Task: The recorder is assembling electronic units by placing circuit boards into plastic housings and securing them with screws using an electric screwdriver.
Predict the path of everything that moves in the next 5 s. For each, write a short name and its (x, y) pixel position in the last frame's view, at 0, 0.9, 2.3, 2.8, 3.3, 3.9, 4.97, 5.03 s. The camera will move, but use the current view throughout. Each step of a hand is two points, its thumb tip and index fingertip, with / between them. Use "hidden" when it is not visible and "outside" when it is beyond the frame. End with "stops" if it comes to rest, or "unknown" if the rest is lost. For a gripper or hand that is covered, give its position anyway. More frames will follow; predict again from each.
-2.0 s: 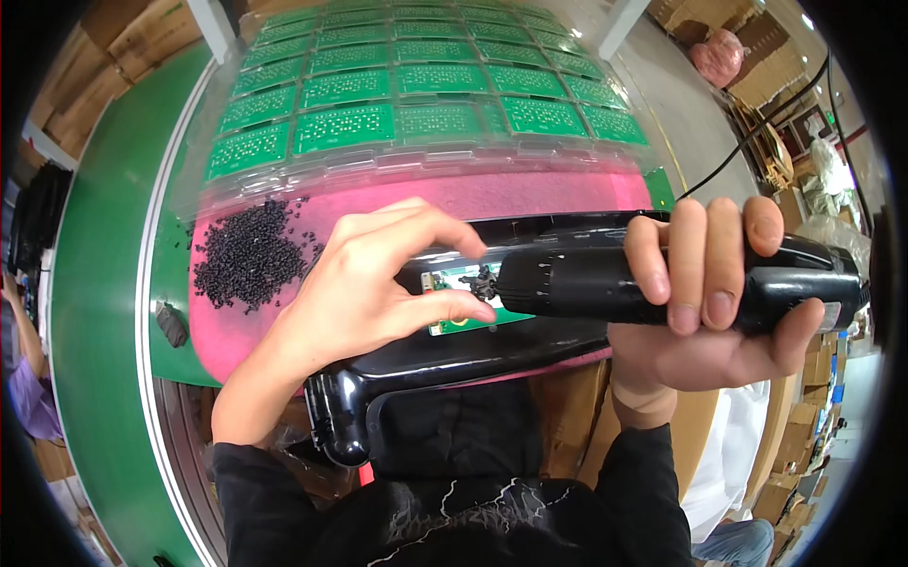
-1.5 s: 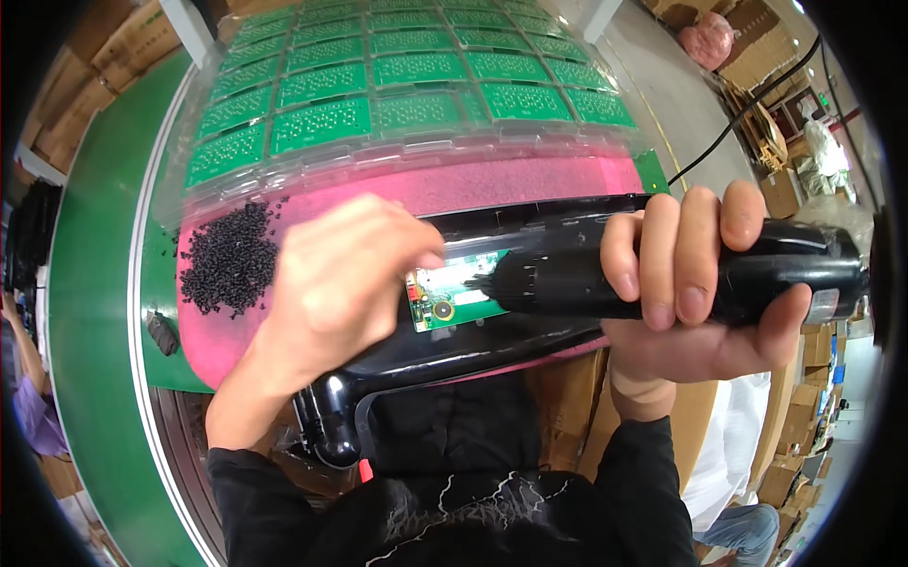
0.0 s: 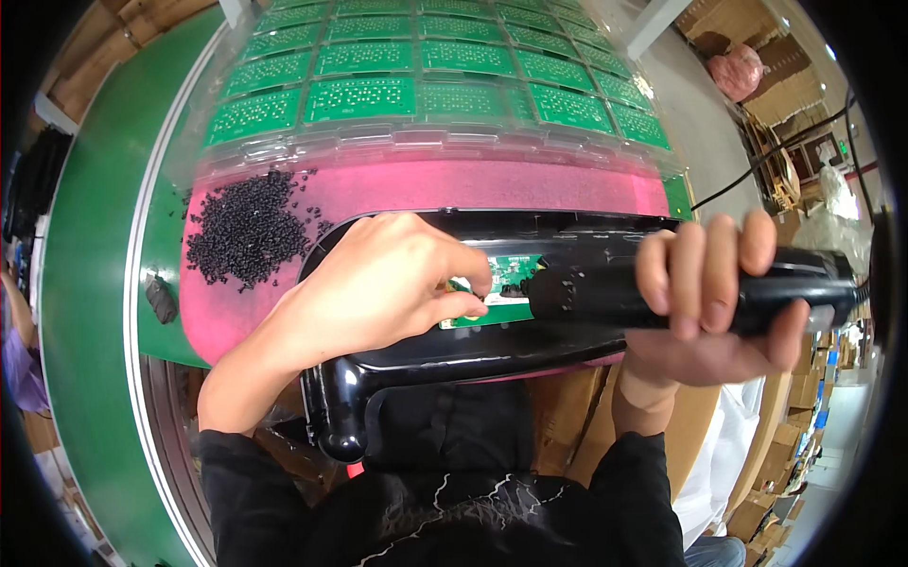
black electric screwdriver: (681, 291) (648, 249) (684, 305) (632, 294) (608, 309) (680, 333) (690, 283) (691, 273)
black plastic housing: (490, 323) (490, 323) (490, 323) (490, 323) (490, 323) (490, 323) (498, 304) (499, 303)
left hand: (466, 309)/(465, 290) (427, 195)/(434, 183) (471, 277)/(471, 259) (449, 199)/(423, 199) (449, 241)/(444, 225) (477, 305)/(479, 279) (403, 231)/(403, 197) (398, 233)/(400, 201)
right hand: (806, 311)/(753, 253) (725, 265)/(620, 200) (821, 405)/(769, 281) (624, 355)/(563, 267) (533, 410)/(516, 289) (811, 436)/(781, 318) (714, 316)/(653, 261) (706, 305)/(646, 250)

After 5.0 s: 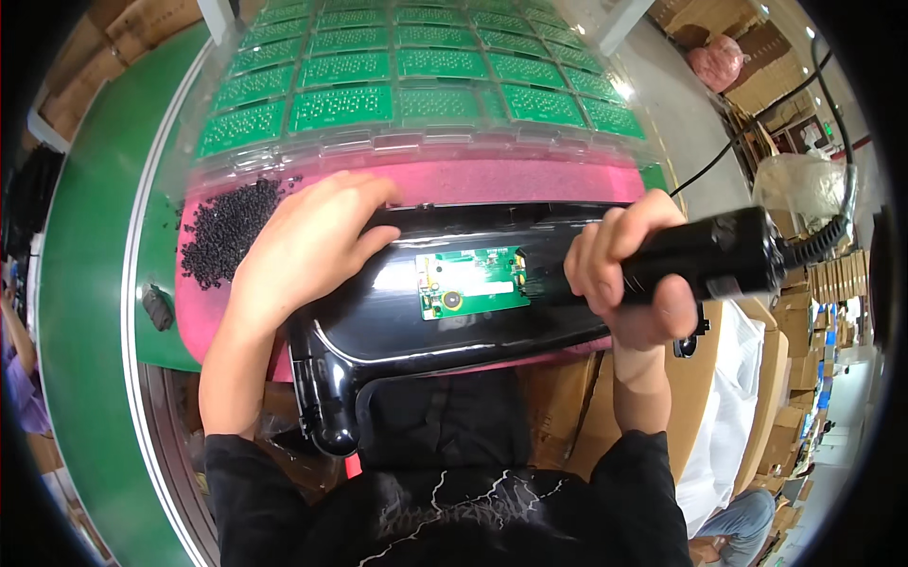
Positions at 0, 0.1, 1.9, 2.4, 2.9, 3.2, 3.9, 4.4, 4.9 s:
black electric screwdriver: (667, 262) (667, 252) (616, 162) stops
black plastic housing: (482, 298) (484, 297) hidden hidden hidden hidden (75, 428) stops
black plastic housing: hidden hidden hidden hidden (801, 385) (845, 407) (529, 281) (504, 274) (505, 282)
green circuit board: (543, 106) (543, 106) (543, 106) (543, 106) (543, 106) (543, 106) (543, 106) (533, 107) (500, 182)
white foam wrapping sheet: hidden hidden (684, 367) (686, 347) (737, 394) (764, 411) hidden hidden hidden
right hand: (686, 285)/(624, 240) (676, 274)/(616, 230) (720, 410)/(723, 419) (707, 380)/(713, 390) (821, 425)/(806, 427) unknown

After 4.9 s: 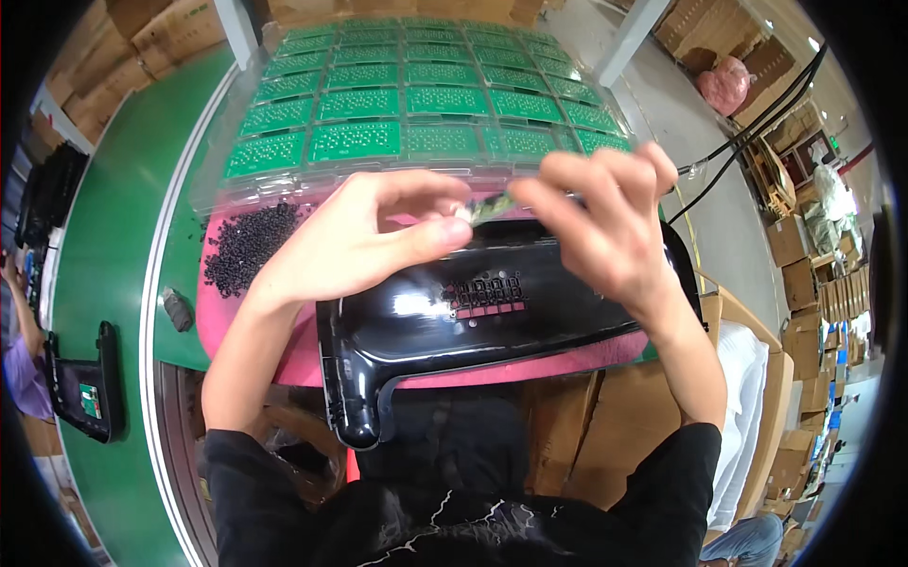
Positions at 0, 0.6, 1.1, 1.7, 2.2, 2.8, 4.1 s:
black electric screwdriver: (607, 190) (607, 190) (607, 190) (607, 190) (607, 190) (624, 189) (623, 283)
green circuit board: (487, 210) (502, 323) (487, 288) (487, 287) (480, 289) stops
left hand: (457, 233)/(454, 184) (430, 352)/(469, 279) (430, 331)/(442, 268) (434, 329)/(445, 267) (441, 331)/(448, 261) (321, 242)/(327, 227) (440, 265)/(447, 256)
right hand: (552, 208)/(535, 183) (569, 310)/(555, 297) (536, 327)/(530, 264) (533, 320)/(525, 261) (540, 321)/(530, 255) (657, 175)/(673, 154) (770, 318)/(736, 273)

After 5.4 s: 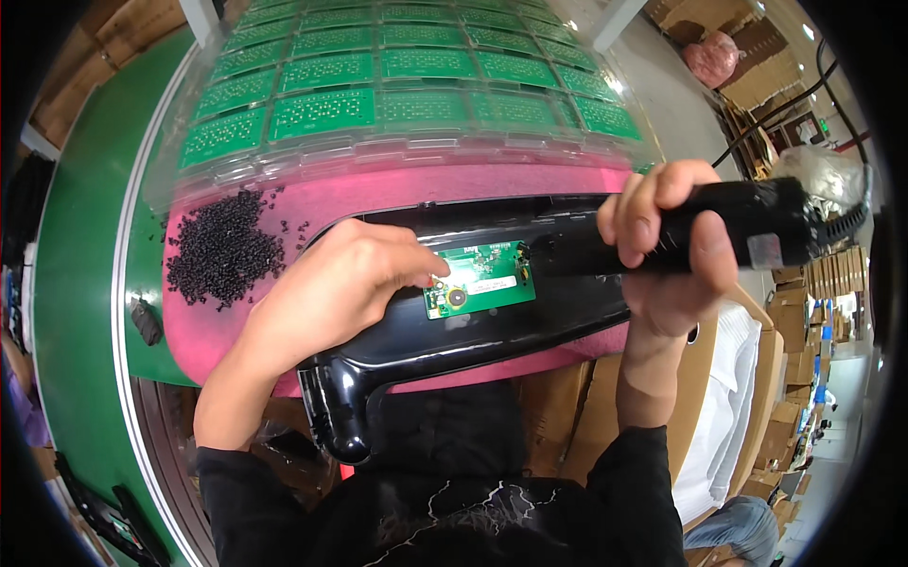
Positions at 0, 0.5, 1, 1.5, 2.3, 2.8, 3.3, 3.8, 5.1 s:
black electric screwdriver: (681, 231) (654, 198) (652, 206) (621, 251) (594, 216) (581, 194) (578, 209) (649, 283) (583, 278)
left hand: (410, 278)/(441, 269) (388, 290)/(443, 277) (385, 291)/(438, 276) (444, 271)/(461, 240) (399, 208)/(392, 201) (411, 225)/(401, 217) (419, 255)/(415, 241) (449, 284)/(445, 261) (434, 256)/(424, 245)
right hand: (720, 229)/(668, 188) (653, 181)/(616, 167) (663, 207)/(608, 175) (819, 250)/(743, 184) (650, 181)/(566, 153) (525, 205)/(493, 165) (560, 205)/(513, 168) (814, 294)/(749, 225) (493, 355)/(489, 264)

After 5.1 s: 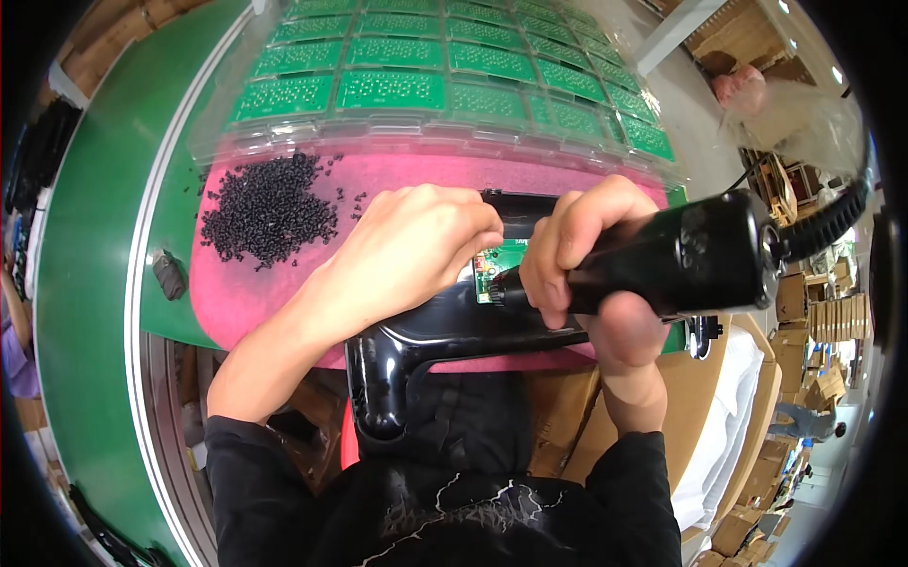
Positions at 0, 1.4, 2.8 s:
black electric screwdriver: (645, 265) (712, 268) (604, 175)
green circuit board: (511, 272) (511, 272) (523, 307)
left hand: (491, 241)/(481, 230) (480, 223)/(462, 177) (448, 259)/(444, 233)
right hand: (575, 322)/(574, 243) (737, 257)/(698, 222) (722, 190)/(708, 179)

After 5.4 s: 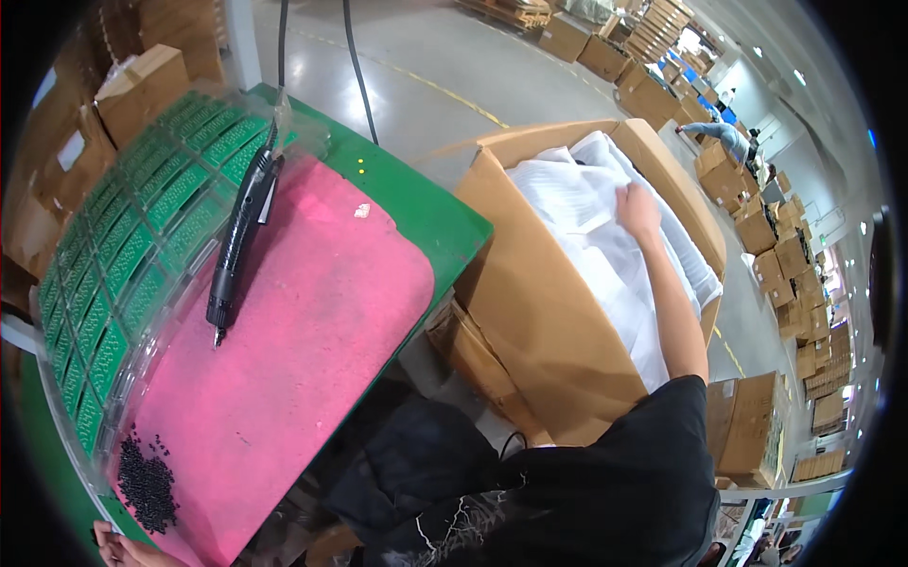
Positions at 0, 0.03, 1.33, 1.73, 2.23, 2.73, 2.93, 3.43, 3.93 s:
black plastic housing: hidden hidden (617, 201) (617, 201) (615, 243) (776, 74) (703, 38) (279, 248) (322, 394)
white foam wrapping sheet: (603, 220) (601, 221) (636, 209) (609, 206) (612, 224) (670, 252) stops
left hand: (115, 537)/(107, 532) (114, 536)/(104, 533) (262, 509)/(248, 497) (311, 500)/(321, 488) (327, 518)/(340, 509) (350, 505)/(362, 496) (382, 469)/(344, 460) (289, 452)/(211, 439) (225, 520)/(174, 478)
right hand: (613, 189)/(628, 194) (609, 184)/(620, 192) (682, 192)/(675, 202) (626, 217)/(613, 208) (659, 242)/(655, 224) (827, 87)/(818, 82) unknown

